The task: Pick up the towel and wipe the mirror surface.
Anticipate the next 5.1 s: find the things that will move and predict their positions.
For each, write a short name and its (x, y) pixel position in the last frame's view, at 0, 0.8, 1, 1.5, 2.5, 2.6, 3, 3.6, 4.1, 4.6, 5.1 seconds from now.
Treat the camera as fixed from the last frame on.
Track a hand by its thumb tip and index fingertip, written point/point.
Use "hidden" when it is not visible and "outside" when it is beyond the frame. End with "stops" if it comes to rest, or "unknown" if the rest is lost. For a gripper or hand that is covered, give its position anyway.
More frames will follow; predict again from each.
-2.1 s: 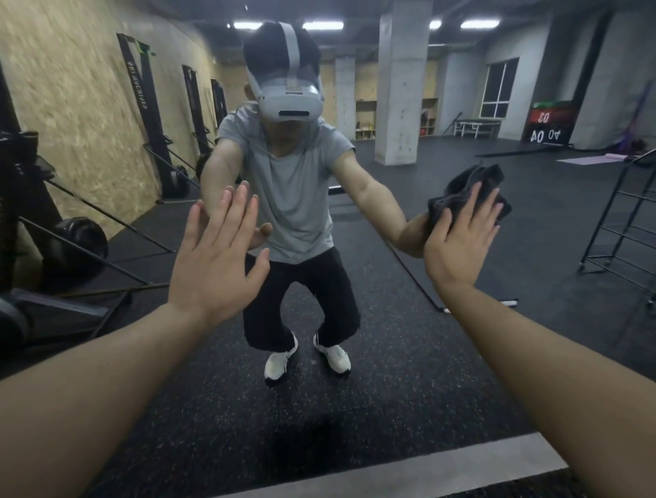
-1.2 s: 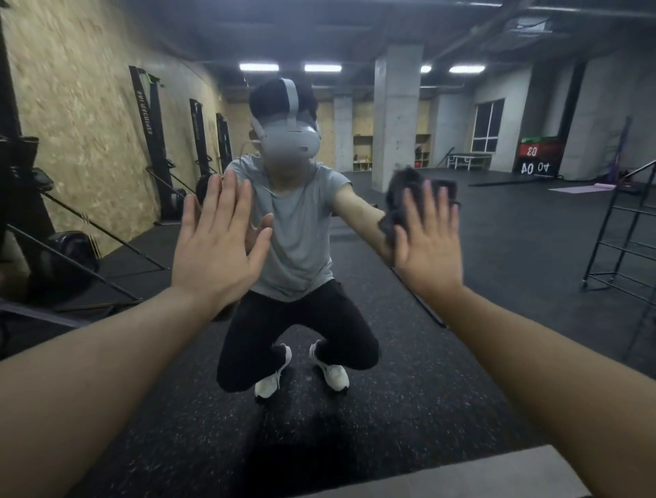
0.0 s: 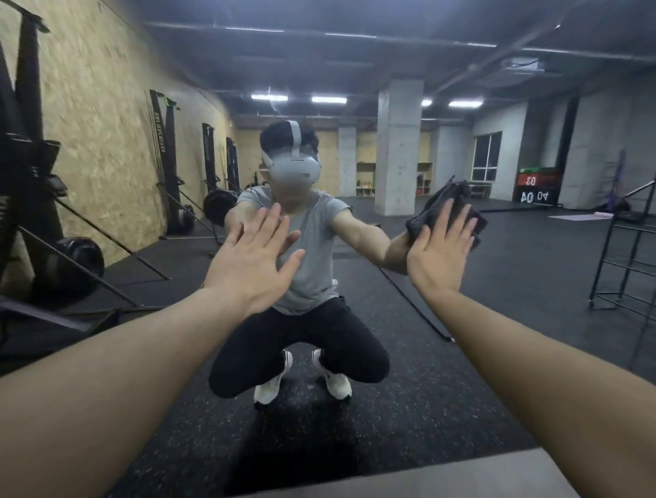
dark gray towel: (448, 220) (425, 269) (456, 280) (293, 315) (284, 354) (285, 352) (429, 363) (285, 380) (406, 374) (292, 397) (368, 401)
left hand: (299, 247)/(283, 208) (301, 297)/(286, 253) (294, 306)/(280, 260) (277, 341)/(261, 295) (271, 377)/(258, 333) (271, 378)/(259, 333) (273, 403)/(265, 358) (263, 426)/(254, 380) (265, 424)/(258, 379) (259, 435)/(251, 390) (260, 436)/(251, 393)
right hand: (423, 229)/(449, 203) (411, 288)/(420, 254) (437, 291)/(460, 265) (278, 347)/(273, 317) (262, 386)/(262, 353) (271, 387)/(265, 357) (413, 379)/(429, 350) (273, 414)/(268, 382) (394, 391)/(400, 359) (294, 430)/(278, 403) (369, 427)/(356, 402)

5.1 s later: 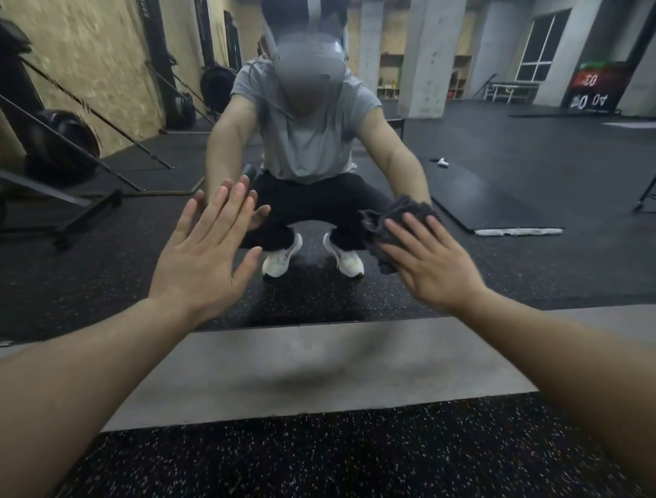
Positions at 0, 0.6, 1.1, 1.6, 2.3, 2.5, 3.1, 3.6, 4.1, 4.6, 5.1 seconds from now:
dark gray towel: (400, 230) (272, 244) (404, 261) (290, 281) (417, 290) (371, 302) (362, 304) (400, 293) (351, 287) (315, 280) (207, 242)
left hand: (257, 244)/(243, 195) (245, 268)/(234, 222) (267, 294)/(254, 249) (267, 315)/(248, 255) (281, 332)/(266, 276) (270, 336)/(257, 284) (273, 334)/(262, 292) (296, 331)/(285, 289) (249, 332)/(245, 286) (116, 320)/(121, 269) (27, 297)/(20, 238)
right hand: (398, 260)/(384, 232) (273, 284)/(247, 256) (410, 289)/(387, 264) (299, 308)/(269, 284) (422, 316)/(401, 294) (378, 328)/(353, 306) (373, 326)/(345, 312) (408, 318)/(381, 298) (351, 318)/(329, 292) (301, 303)/(305, 268) (183, 254)/(215, 223)

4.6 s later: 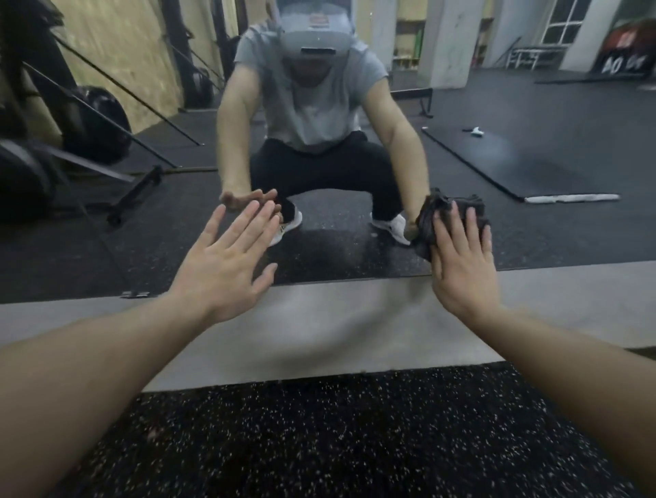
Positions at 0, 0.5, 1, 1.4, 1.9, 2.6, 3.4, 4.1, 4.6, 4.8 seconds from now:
dark gray towel: (452, 224) (361, 181) (354, 194) (330, 181) (405, 185) (296, 233) (272, 252) (338, 192) (388, 66) (469, 31)
left hand: (274, 261)/(272, 212) (195, 237)/(181, 180) (227, 242)/(192, 183) (225, 245)/(192, 183) (243, 246)/(220, 180) (240, 260)/(236, 193) (233, 260)/(235, 192) (232, 242)/(230, 182) (215, 100)/(196, 12) (225, 24)/outside
right hand: (437, 248)/(438, 213) (336, 195)/(364, 164) (348, 225)/(336, 193) (308, 209)/(310, 164) (388, 211)/(390, 170) (301, 263)/(278, 237) (272, 282)/(243, 263) (338, 225)/(315, 195) (365, 106)/(367, 50) (432, 54)/outside

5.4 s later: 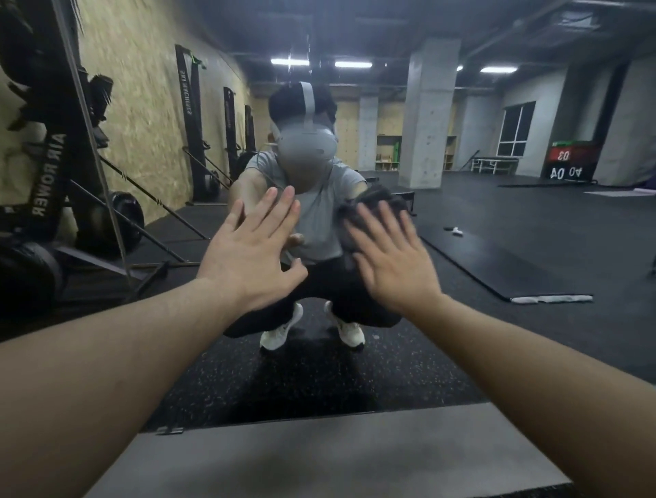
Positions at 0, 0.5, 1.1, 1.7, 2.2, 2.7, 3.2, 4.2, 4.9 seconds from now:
dark gray towel: (375, 218) (372, 165) (440, 126) (385, 122) (398, 48) (398, 69) (405, 3) outside outside
left hand: (304, 253)/(295, 192) (294, 230)/(283, 166) (296, 186)/(269, 135) (284, 155)/(271, 101) (289, 130)/(271, 61) (294, 123)/(271, 64) (298, 96)/(270, 70) outside outside
right hand: (358, 253)/(352, 218) (344, 191)/(356, 147) (417, 160)/(428, 113) (366, 159)/(363, 119) (364, 80)/(382, 26) (382, 111)/(377, 64) (367, 33)/outside outside outside

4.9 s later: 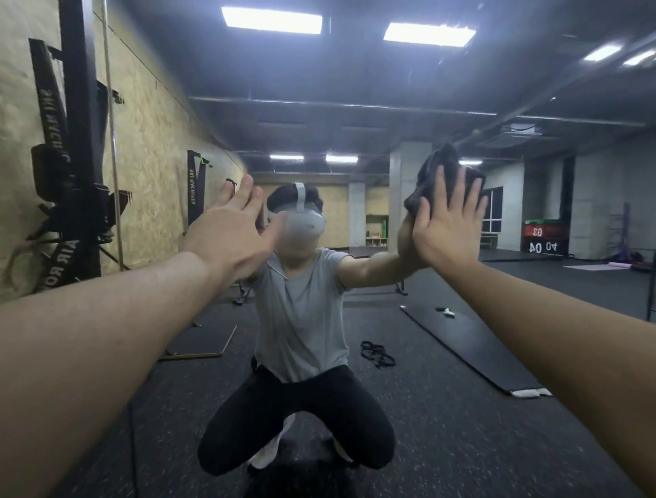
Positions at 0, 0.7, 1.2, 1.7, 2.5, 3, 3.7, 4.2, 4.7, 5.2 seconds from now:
dark gray towel: (449, 185) (302, 186) (369, 136) (351, 97) (278, 58) (470, 2) outside outside outside outside
left hand: (283, 212)/(257, 181) (281, 215)/(257, 182) (272, 204)/(258, 176) (267, 91)/(262, 63) (265, 18)/outside outside outside outside outside outside
right hand: (425, 199)/(444, 166) (298, 222)/(286, 190) (346, 155)/(361, 117) (345, 126)/(340, 93) (252, 91)/(254, 53) (453, 18)/outside (308, 9)/outside outside outside outside

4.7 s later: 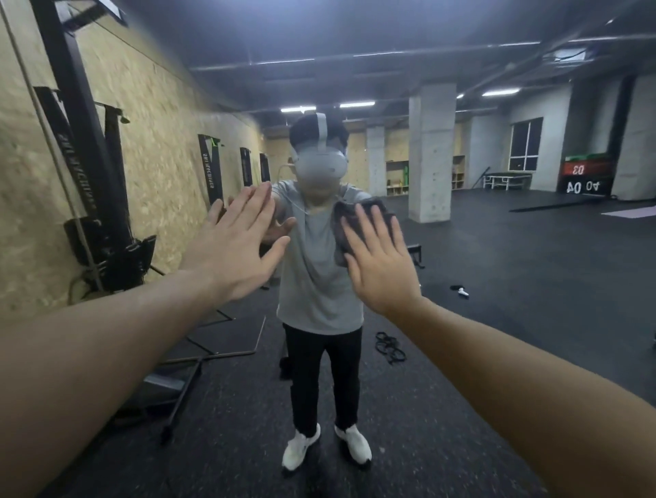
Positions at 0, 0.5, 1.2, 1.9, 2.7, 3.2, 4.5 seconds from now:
dark gray towel: (363, 226) (349, 167) (358, 171) (400, 134) (314, 116) (372, 59) outside
left hand: (285, 235)/(271, 190) (288, 197)/(257, 156) (233, 191)/(233, 158) (247, 156)/(248, 142) (244, 123)/(237, 90) (246, 120)/(236, 85) (256, 19)/(253, 0)
right hand: (349, 254)/(350, 218) (329, 195)/(334, 151) (334, 188)/(360, 153) (386, 160)/(393, 118) (301, 148)/(295, 109) (346, 80)/(372, 31) (387, 11)/outside

